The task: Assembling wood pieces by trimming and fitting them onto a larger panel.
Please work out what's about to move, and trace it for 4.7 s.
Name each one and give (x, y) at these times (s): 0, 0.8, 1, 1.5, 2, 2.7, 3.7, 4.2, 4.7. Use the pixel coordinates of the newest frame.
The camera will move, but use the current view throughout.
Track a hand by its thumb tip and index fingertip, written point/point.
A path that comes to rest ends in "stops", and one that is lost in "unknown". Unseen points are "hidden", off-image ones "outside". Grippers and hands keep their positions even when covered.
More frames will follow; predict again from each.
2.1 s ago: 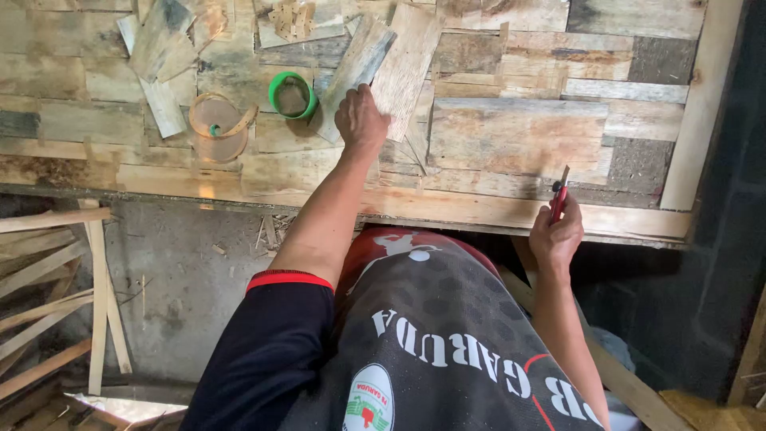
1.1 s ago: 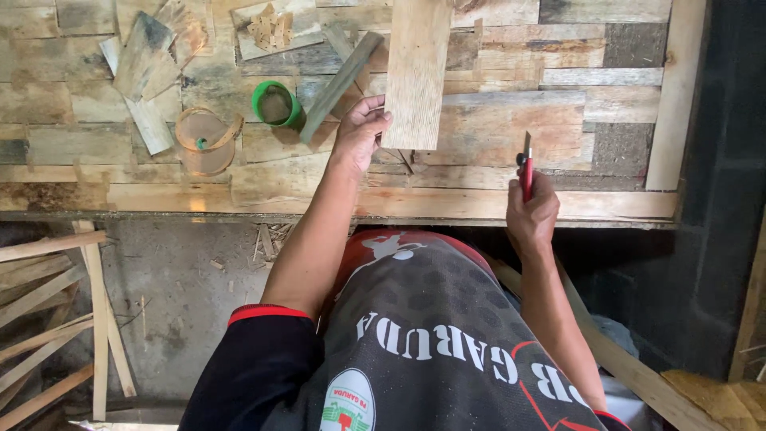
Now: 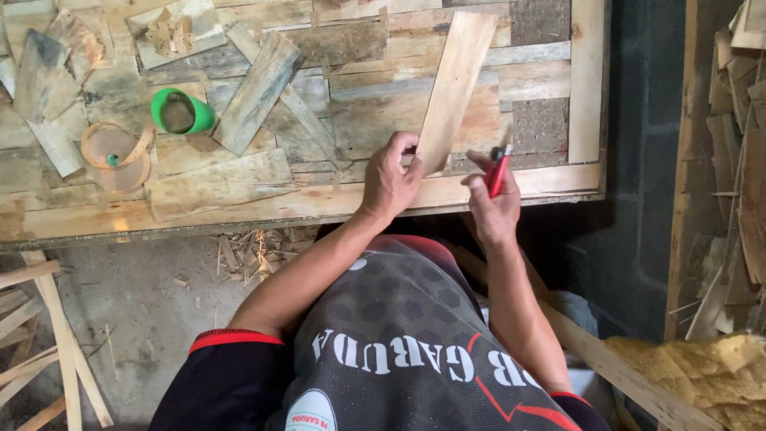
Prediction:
red utility knife: (498, 171) (493, 172) (483, 174) (465, 167) (468, 168) (462, 115) stops
pale rectangular wood slat: (456, 92) (431, 108) (427, 112) stops
left hand: (419, 156)/(416, 142) (431, 152)/(417, 133) (416, 149)/(400, 121) (413, 145)/(401, 118) (413, 147)/(401, 121) (413, 147)/(401, 120) (412, 147)/(395, 124) (408, 175)/(402, 147) (412, 183)/(411, 149)
right hand: (471, 177)/(477, 157) (467, 177)/(466, 167) (459, 178)/(459, 165) (451, 176)/(450, 171) (453, 177)/(452, 170) (452, 127)/(457, 129) stops

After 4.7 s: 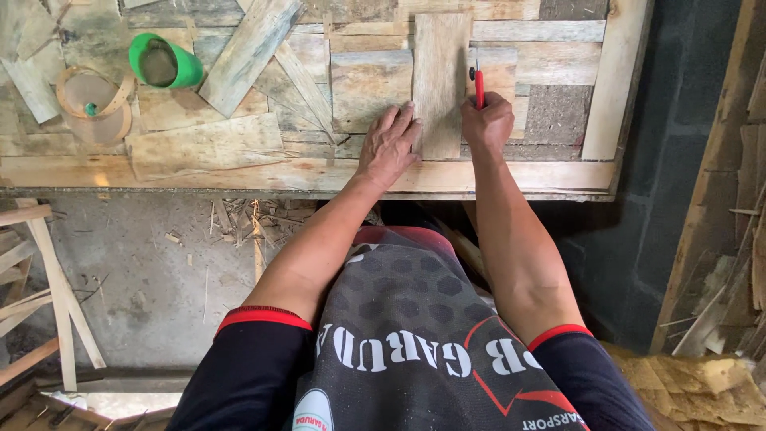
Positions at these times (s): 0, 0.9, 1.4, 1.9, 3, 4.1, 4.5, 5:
red utility knife: (479, 86) (476, 88) (476, 89) (503, 83) (460, 67) (452, 138) (452, 148) (457, 144)
pale rectangular wood slat: (439, 86) (439, 86) (429, 74) stops
left hand: (415, 160)/(418, 122) (415, 161)/(417, 120) (434, 131)/(430, 105) (438, 120)/(447, 89) (438, 105)/(453, 76) (442, 117)/(446, 75) (423, 109)/(446, 77) (429, 107)/(445, 79)
right hand: (466, 103)/(470, 103) (463, 104)/(469, 105) (463, 106)/(468, 106) (489, 90)/(486, 103) (466, 90)/(466, 67) (464, 170)/(459, 137) (458, 181)/(459, 149) (462, 172)/(464, 143)

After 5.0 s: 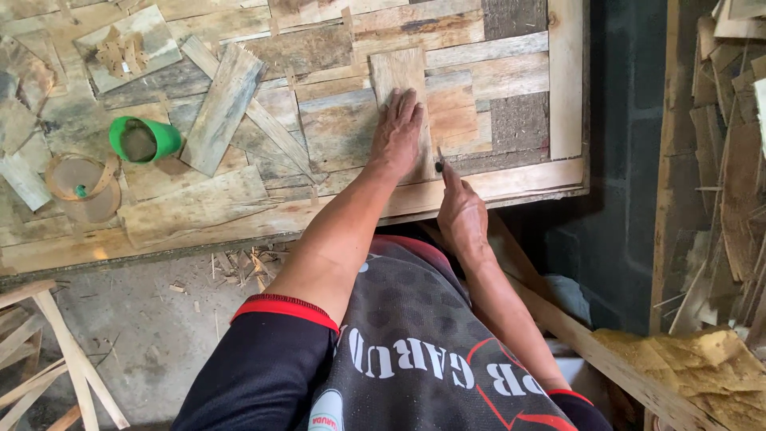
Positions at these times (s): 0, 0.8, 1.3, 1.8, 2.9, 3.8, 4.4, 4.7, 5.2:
red utility knife: (440, 165) (424, 89) (429, 120) (439, 135) (435, 165) (429, 89) (427, 84) (426, 113) (431, 145)
left hand: (408, 133)/(419, 104) (413, 113)/(413, 89) (408, 132)/(417, 99) (419, 128)/(420, 98) (411, 134)/(417, 93) (412, 126)/(420, 86) (409, 111)/(416, 81) (406, 129)/(413, 94) (421, 135)/(415, 94)
right hand: (449, 191)/(447, 164) (438, 101)/(431, 87) (447, 140)/(434, 119) (453, 150)/(446, 131) (446, 187)/(441, 164) (437, 107)/(435, 78) (439, 98)/(434, 77) (441, 125)/(427, 108) (444, 161)/(433, 141)

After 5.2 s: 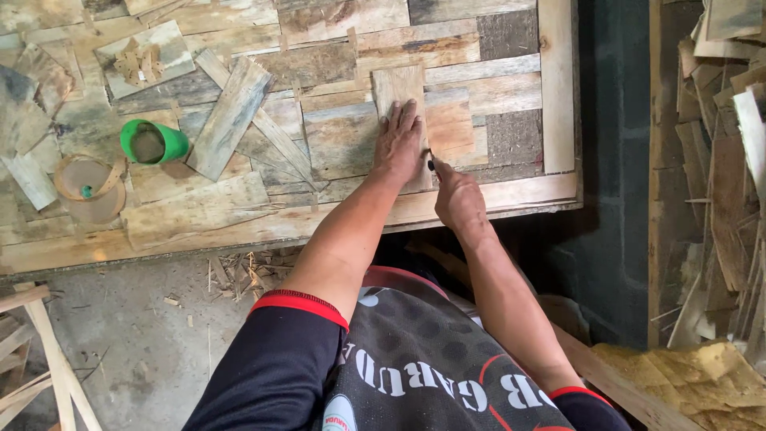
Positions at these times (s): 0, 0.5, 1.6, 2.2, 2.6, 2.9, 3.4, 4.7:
red utility knife: (431, 164) (439, 184) (413, 113) (414, 114) (418, 146) (424, 164) (430, 183) (427, 109)
left hand: (422, 155)/(417, 116) (419, 159)/(421, 116) (408, 149)/(421, 116) (404, 151)/(417, 116) (414, 144)/(415, 119) (418, 155)/(415, 118) (410, 158)/(417, 119) (412, 151)/(422, 111)
right hand: (443, 179)/(433, 160) (447, 211)/(442, 192) (439, 130)/(438, 103) (442, 127)/(434, 109) (441, 161)/(433, 148) (443, 184)/(438, 161) (441, 207)/(439, 187) (441, 125)/(434, 109)

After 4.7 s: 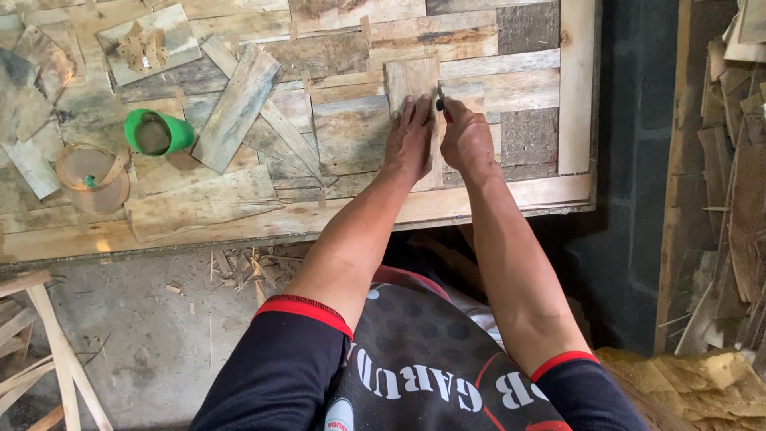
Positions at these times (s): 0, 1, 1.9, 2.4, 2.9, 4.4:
red utility knife: (443, 105) (448, 192) (550, 169) (513, 195) stops
pale rectangular wood slat: (413, 119) (413, 119) (411, 124) (371, 129) stops
thin wood sliver: hidden hidden hidden (469, 164) (488, 159) hidden
orange-tan veneer offcut: hidden hidden (467, 128) (467, 128) (467, 128) (437, 144)
left hand: (421, 147)/(433, 106) (432, 160)/(430, 115) (435, 174)/(440, 133) (409, 182)/(402, 139) (409, 181)/(403, 139) (392, 172)/(402, 138)
right hand: (452, 121)/(445, 105) (454, 200)/(450, 178) (519, 186)/(538, 146) (481, 171)/(483, 154) (503, 158)/(500, 158) (445, 120)/(461, 125)

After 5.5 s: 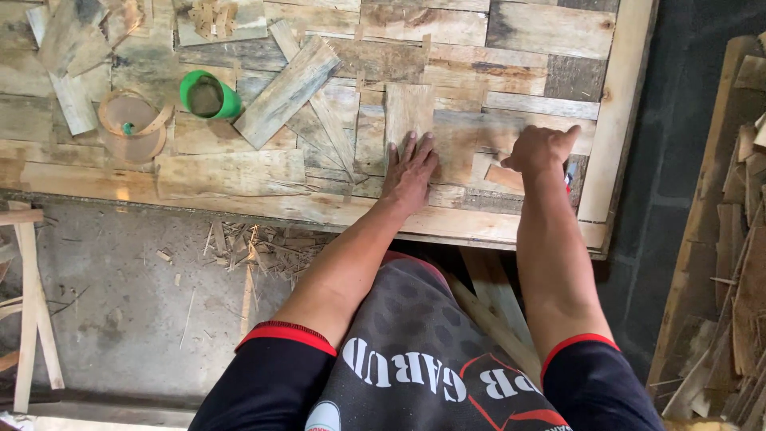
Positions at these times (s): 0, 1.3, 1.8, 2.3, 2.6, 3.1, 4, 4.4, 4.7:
orange-tan veneer offcut: (505, 178) (505, 178) (505, 178) (505, 178) (505, 178) (512, 177) (553, 162) (544, 161) (541, 162)
gray veneer offcut: (505, 125) (504, 124) (493, 119) (518, 138) (520, 167) (510, 172) (565, 146) (560, 139) (555, 136)
right hand: (499, 159)/(532, 142) (482, 120)/(531, 119) (490, 116)/(510, 108) (526, 138)/(531, 133) (512, 180)/(531, 157) (503, 196)/(526, 163) (533, 163)/(559, 149) (539, 153)/(577, 138) (543, 150)/(579, 132)

